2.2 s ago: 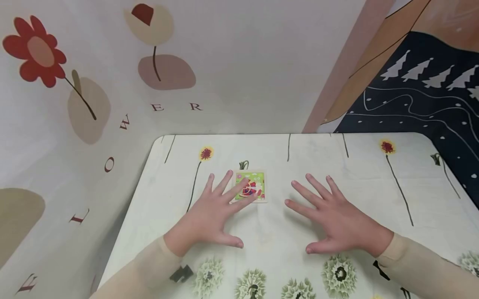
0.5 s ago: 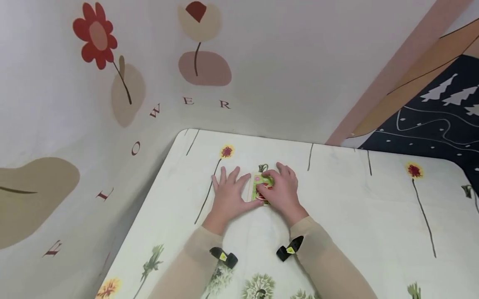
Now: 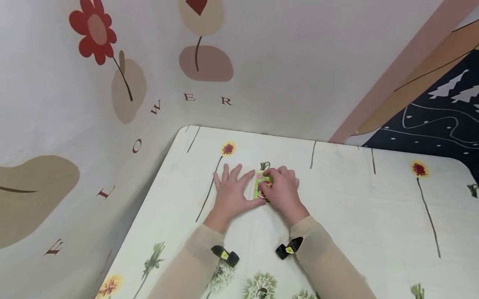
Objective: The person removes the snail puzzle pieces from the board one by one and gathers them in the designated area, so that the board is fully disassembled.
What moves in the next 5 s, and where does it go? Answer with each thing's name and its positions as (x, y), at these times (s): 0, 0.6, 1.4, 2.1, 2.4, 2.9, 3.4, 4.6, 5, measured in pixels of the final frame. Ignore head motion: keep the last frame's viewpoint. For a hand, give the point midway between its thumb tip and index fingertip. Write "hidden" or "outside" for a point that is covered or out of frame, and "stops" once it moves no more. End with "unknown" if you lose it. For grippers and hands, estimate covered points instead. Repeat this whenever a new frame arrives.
green puzzle corner piece with pink spot: (260, 177) (260, 177) (264, 176) (294, 184) (298, 184) (299, 183) (299, 182) hidden hidden
right hand: (255, 179) (255, 179) (258, 180) (287, 186) (292, 185) (293, 185) (291, 182) (266, 179) (265, 180)

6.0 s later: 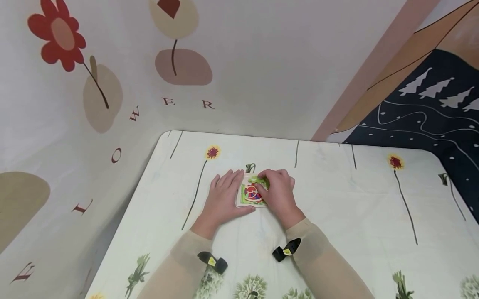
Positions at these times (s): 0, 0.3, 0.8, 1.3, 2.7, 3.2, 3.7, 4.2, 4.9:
green puzzle edge piece: (255, 179) (255, 180) (259, 180) (269, 179) (297, 182) (296, 182) (296, 182) (293, 182) hidden
right hand: (250, 181) (249, 181) (252, 181) (262, 180) (291, 182) (291, 182) (291, 182) (288, 178) (263, 181)

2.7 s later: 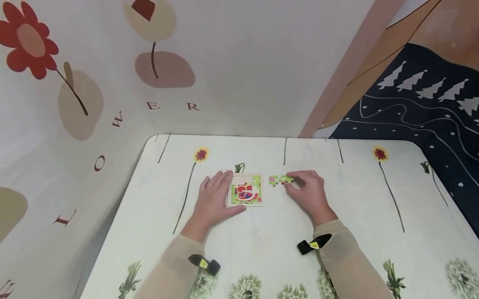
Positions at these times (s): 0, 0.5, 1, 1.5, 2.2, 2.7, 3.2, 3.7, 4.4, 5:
right hand: (280, 180) (280, 180) (280, 180) (277, 176) (252, 180) (249, 180) (249, 180) (249, 180) stops

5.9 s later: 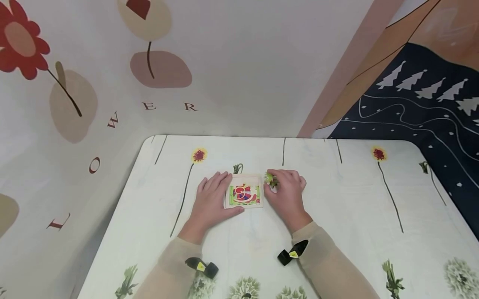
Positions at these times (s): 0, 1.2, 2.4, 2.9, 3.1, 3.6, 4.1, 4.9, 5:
green puzzle corner piece: (270, 179) (299, 181) stops
right hand: (259, 178) (292, 179) (292, 179) (293, 181) (292, 180) (265, 182) (236, 189) (229, 190) (229, 190)

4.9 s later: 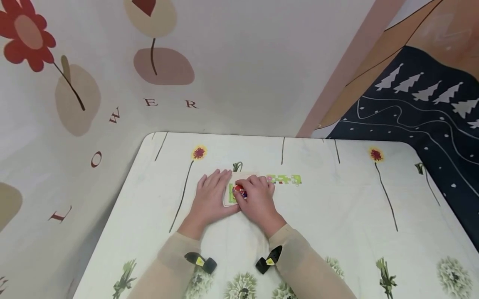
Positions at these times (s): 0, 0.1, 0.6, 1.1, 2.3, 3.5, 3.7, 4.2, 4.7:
green and red puzzle piece: (235, 189) (235, 188) (236, 188) (236, 189) (236, 187) (254, 184) (262, 185) (273, 188) (274, 189)
right hand: (228, 187) (229, 187) (228, 188) (228, 189) (229, 187) (245, 185) (252, 185) (266, 190) (268, 189)

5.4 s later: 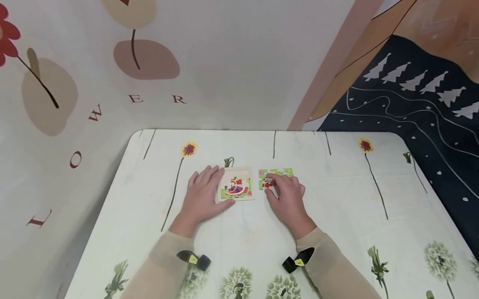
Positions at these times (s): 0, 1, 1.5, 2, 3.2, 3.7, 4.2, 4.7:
right hand: (259, 183) (254, 181) (236, 180) (229, 181) stops

